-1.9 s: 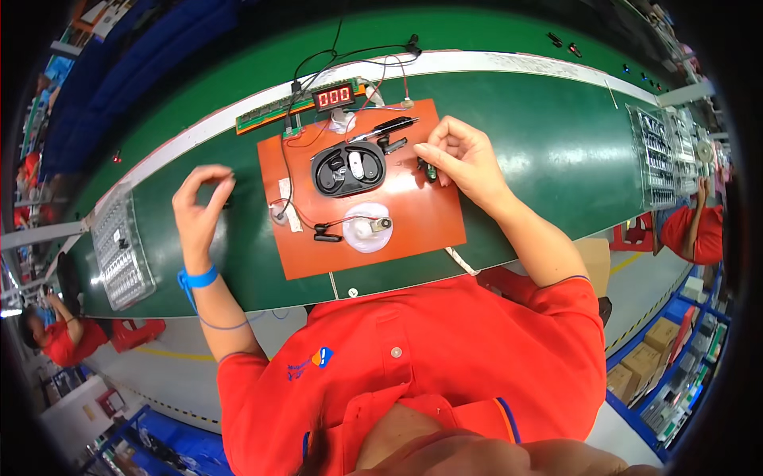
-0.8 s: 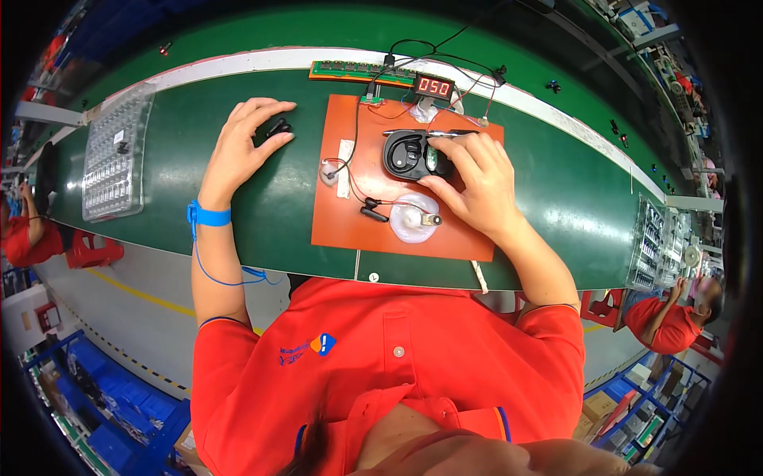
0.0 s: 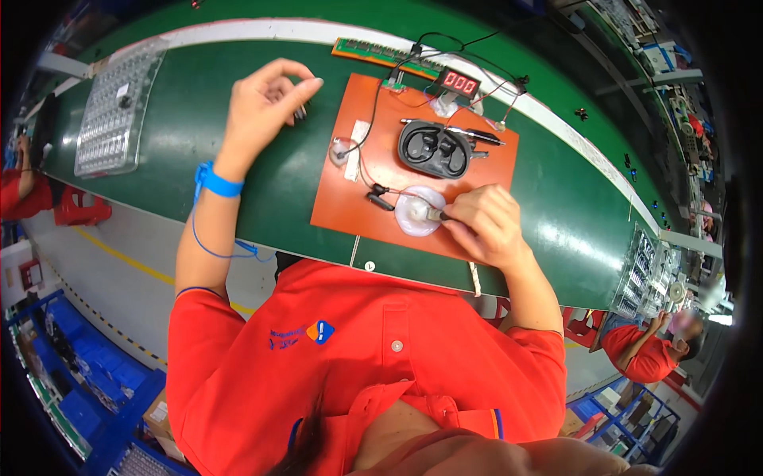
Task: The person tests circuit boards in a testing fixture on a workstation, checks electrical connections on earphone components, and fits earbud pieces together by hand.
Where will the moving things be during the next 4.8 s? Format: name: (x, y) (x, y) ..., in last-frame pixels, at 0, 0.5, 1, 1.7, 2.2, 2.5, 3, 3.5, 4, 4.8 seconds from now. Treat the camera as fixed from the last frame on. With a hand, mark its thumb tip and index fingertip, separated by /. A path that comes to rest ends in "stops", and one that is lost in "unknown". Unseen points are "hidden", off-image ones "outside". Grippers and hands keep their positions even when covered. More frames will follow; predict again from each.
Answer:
black earbud with exposed circuit board: (444, 215) (445, 227) (565, 94) (587, 101) stops
black earbud with exposed circuit board: (297, 111) (370, 130) (446, 157) (446, 157) (446, 157) (446, 157) (445, 154) (452, 154) (454, 215) (527, 144)
black earbud with exposed circuit board: (195, 4) (195, 4) (195, 4) (225, 1) outside (520, 99) (475, 77) (447, 114) (450, 162) (449, 153)
left hand: (319, 92)/(310, 87) (476, 155)/(456, 141) (239, 7)/outside (231, 9)/outside outside (477, 91)/(490, 89) (448, 72)/(453, 68) (439, 106)/(439, 103) (453, 156)/(456, 147) outside
right hand: (449, 218)/(453, 208) (447, 217)/(449, 208) (542, 95)/(551, 90) (527, 105)/(537, 97) (536, 103)/(545, 94) (457, 169)/(463, 144) (445, 175)/(454, 138) (444, 170)/(457, 144) (462, 220)/(465, 206) (531, 131)/(535, 141)

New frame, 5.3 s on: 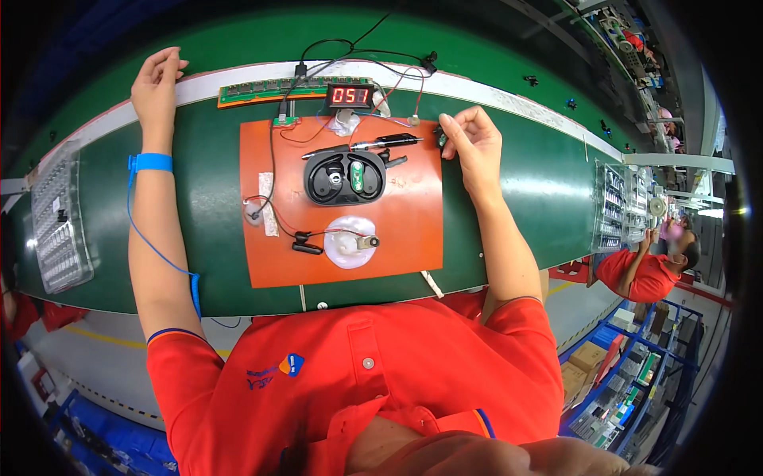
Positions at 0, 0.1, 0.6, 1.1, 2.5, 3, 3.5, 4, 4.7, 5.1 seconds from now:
black earbud with exposed circuit board: (441, 137) (438, 138) (484, 61) (467, 67) stops
black earbud with exposed circuit board: (306, 248) (306, 248) (306, 248) (306, 248) (306, 248) (306, 248) (336, 206) (367, 165) (367, 171) (367, 178)
left hand: (174, 52)/(176, 49) (175, 56)/(176, 56) (207, 51)/(210, 52) (209, 54)/(211, 54) (219, 59)/(218, 55) stops
right hand: (443, 119)/(454, 129) (439, 121)/(449, 128) (493, 45)/(496, 56) (375, 185)/(381, 153) (452, 112)/(458, 112) (392, 170)/(402, 148) (322, 252)/(313, 237) (380, 152)/(385, 152) (381, 161)/(374, 159) (388, 158)/(379, 150)

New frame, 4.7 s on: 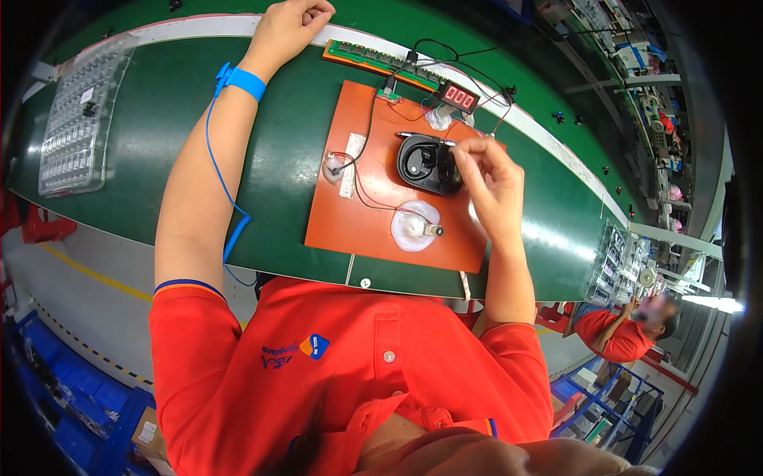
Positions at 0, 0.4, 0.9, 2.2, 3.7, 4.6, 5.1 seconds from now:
black earbud with exposed circuit board: (445, 161) (448, 166) (452, 166) (546, 109) hidden (589, 139) (589, 139)
black earbud with exposed circuit board: hidden hidden (152, 3) (152, 3) (152, 3) outside outside
left hand: (325, 15)/(325, 9) (320, 13)/(320, 8) (321, 17)/(320, 12) (314, 20)/(314, 16) (440, 82)/(442, 74) (181, 8)/outside outside
right hand: (456, 156)/(450, 152) (463, 156)/(459, 146) (433, 180)/(448, 155) (529, 104)/(539, 105) (526, 97)/(526, 94) (529, 98)/(528, 97) (531, 105)/(532, 98)

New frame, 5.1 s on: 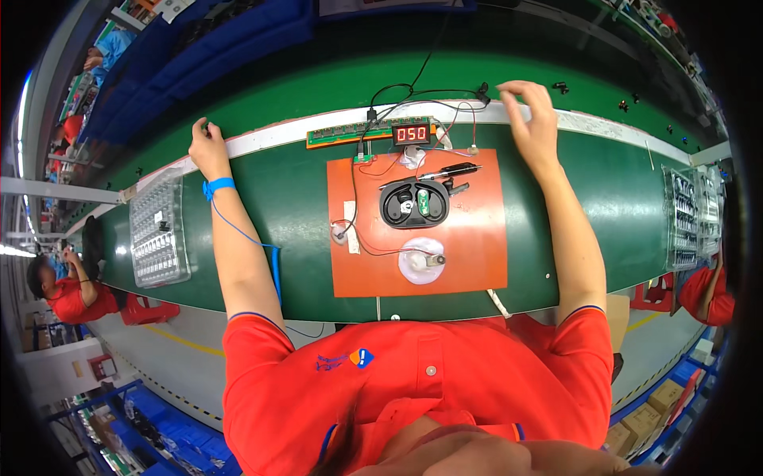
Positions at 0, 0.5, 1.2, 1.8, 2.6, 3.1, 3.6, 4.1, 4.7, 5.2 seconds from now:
black earbud with exposed circuit board: (423, 202) (423, 202) (449, 210) (465, 253) (558, 84) stops
black earbud with exposed circuit board: (205, 129) (265, 141) (424, 191) (433, 197) (422, 198) (437, 244) (430, 260) (517, 80) (549, 84) (583, 90)
left hand: (209, 121)/(204, 118) (398, 158)/(393, 154) (423, 184)/(418, 180) (330, 94)/(326, 94) (272, 95)/(275, 99) (280, 94)/(280, 101) (278, 102)/(278, 105) (284, 104)/(284, 109) (290, 109)/(278, 126) (293, 108)/(278, 127)
right hand: (506, 95)/(505, 87) (431, 230)/(431, 193) (443, 227)/(442, 206) (458, 256)/(450, 253) (426, 212)/(435, 182) (451, 243)/(458, 229) (453, 262)/(449, 258) (508, 78)/(521, 75) (490, 89)/(496, 90) (491, 90)/(496, 90)

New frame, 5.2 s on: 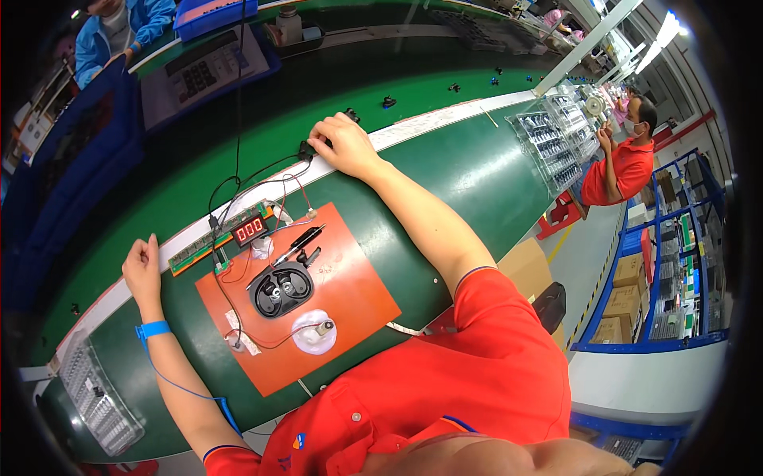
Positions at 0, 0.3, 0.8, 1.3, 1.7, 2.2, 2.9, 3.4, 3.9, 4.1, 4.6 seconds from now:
black earbud with exposed circuit board: (75, 308) (75, 308) (75, 308) (75, 308) (75, 308) (135, 294) (191, 281) (288, 283) (297, 283) stops
left hand: (151, 235)/(145, 259) (152, 233)/(147, 256) (152, 235)/(147, 257) (154, 233)/(149, 255) (129, 236)/(119, 236) (92, 282)/(86, 276) (175, 260)/(166, 245) (196, 242)/(192, 231) (116, 244)/(116, 239) (116, 246)/(117, 240) unknown
right hand: (314, 142)/(319, 139) (316, 142)/(319, 139) (316, 142)/(319, 138) (317, 140)/(321, 138) (308, 147)/(312, 145) (317, 138)/(318, 136) (316, 140)/(318, 137) (313, 139)/(315, 137) (316, 299)/(292, 270) (315, 298)/(290, 267) (307, 297)/(290, 266)

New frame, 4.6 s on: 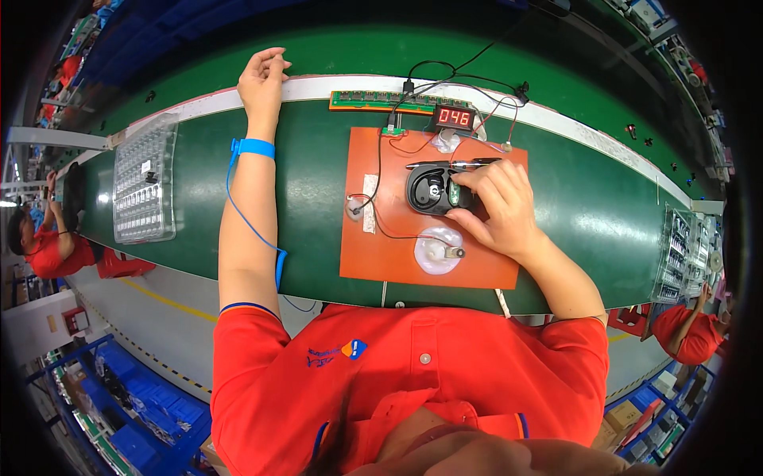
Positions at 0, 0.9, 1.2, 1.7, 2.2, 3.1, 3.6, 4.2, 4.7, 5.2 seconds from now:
black earbud with exposed circuit board: (454, 193) (449, 253) (446, 267) (522, 173) hidden hidden hidden hidden (561, 147) (561, 147)
right hand: (451, 213)/(463, 176) (474, 254)/(474, 244) (479, 253)/(478, 248) (533, 158)/(546, 149) (560, 87)/(566, 84) (566, 94)/(568, 90) (563, 91)/(564, 88) (561, 94)/(562, 92) unknown

